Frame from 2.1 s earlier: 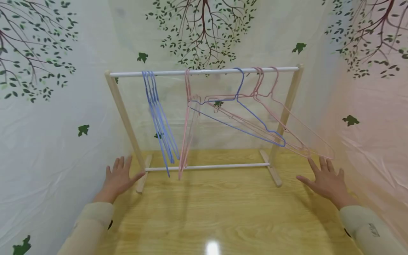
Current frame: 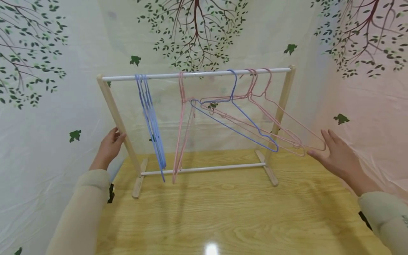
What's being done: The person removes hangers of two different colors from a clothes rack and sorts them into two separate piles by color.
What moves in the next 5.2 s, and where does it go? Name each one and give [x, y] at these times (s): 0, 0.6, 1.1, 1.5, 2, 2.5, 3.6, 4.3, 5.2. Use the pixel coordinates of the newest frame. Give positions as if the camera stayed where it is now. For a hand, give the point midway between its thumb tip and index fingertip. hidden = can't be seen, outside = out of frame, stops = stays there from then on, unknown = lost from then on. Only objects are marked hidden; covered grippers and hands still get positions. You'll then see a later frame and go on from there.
pink hanger: [273, 117] [273, 117] [273, 117] [273, 117] [273, 117] [272, 120] [289, 118] [303, 126] [316, 138]
right hand: [316, 140] [317, 132] [310, 127] [303, 122] [295, 122] [291, 125] [311, 133] [331, 148] [348, 168]

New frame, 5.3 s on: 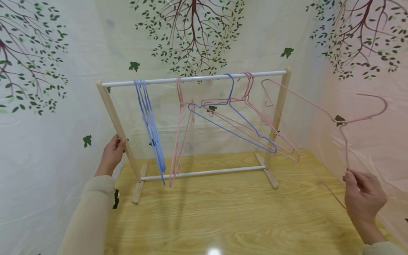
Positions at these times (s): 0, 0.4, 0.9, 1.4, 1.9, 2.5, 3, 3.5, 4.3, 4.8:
pink hanger: [318, 140] [340, 139] [343, 146] [323, 169] [311, 189] [311, 198] stops
right hand: [350, 170] [372, 175] [373, 179] [344, 191] [333, 196] [337, 201] [330, 187] [320, 164] [291, 127] [276, 127]

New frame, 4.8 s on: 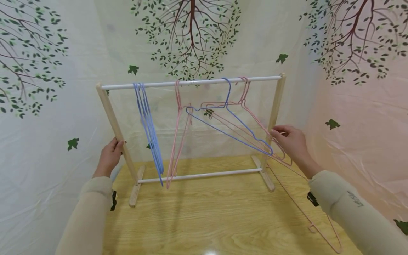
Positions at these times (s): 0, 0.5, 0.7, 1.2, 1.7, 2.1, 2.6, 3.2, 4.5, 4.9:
pink hanger: [244, 126] [244, 126] [243, 127] [242, 128] [252, 125] [261, 123] [274, 129] [289, 139] [319, 150] [309, 165]
right hand: [272, 130] [268, 129] [264, 130] [259, 132] [269, 127] [281, 126] [295, 137] [312, 155] [342, 176] [328, 183]

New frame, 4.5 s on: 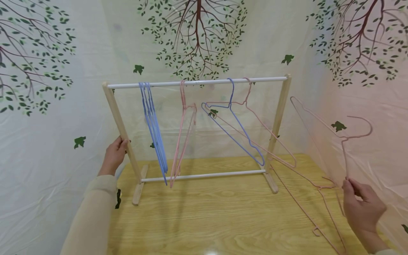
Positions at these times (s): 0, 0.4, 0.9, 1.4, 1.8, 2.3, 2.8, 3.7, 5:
pink hanger: [325, 152] [314, 167] [301, 179] [295, 187] [304, 196] [309, 199] stops
pink hanger: [249, 127] [249, 127] [249, 127] [249, 127] [249, 127] [249, 127] [249, 127] [249, 127] [257, 121]
right hand: [348, 179] [333, 185] [321, 191] [314, 198] [321, 202] [326, 199] [321, 186] [285, 134] [282, 133]

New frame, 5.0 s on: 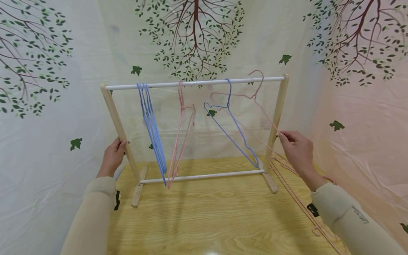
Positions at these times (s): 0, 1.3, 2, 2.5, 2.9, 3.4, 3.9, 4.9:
pink hanger: [254, 121] [277, 134] [295, 142] [309, 146] [326, 147] [345, 150] [321, 169] [311, 195]
right hand: [280, 133] [305, 160] [324, 169] [346, 175] [359, 180] [374, 186] [348, 193] unknown

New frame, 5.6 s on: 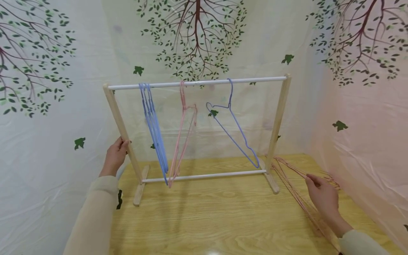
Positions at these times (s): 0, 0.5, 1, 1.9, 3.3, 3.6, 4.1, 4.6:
blue hanger: [231, 127] [231, 127] [232, 127] [237, 124] [243, 170] [238, 187] [235, 205] [237, 214]
right hand: [308, 176] [271, 144] [243, 132] [249, 132] [267, 182] [264, 198] [258, 211] [261, 213]

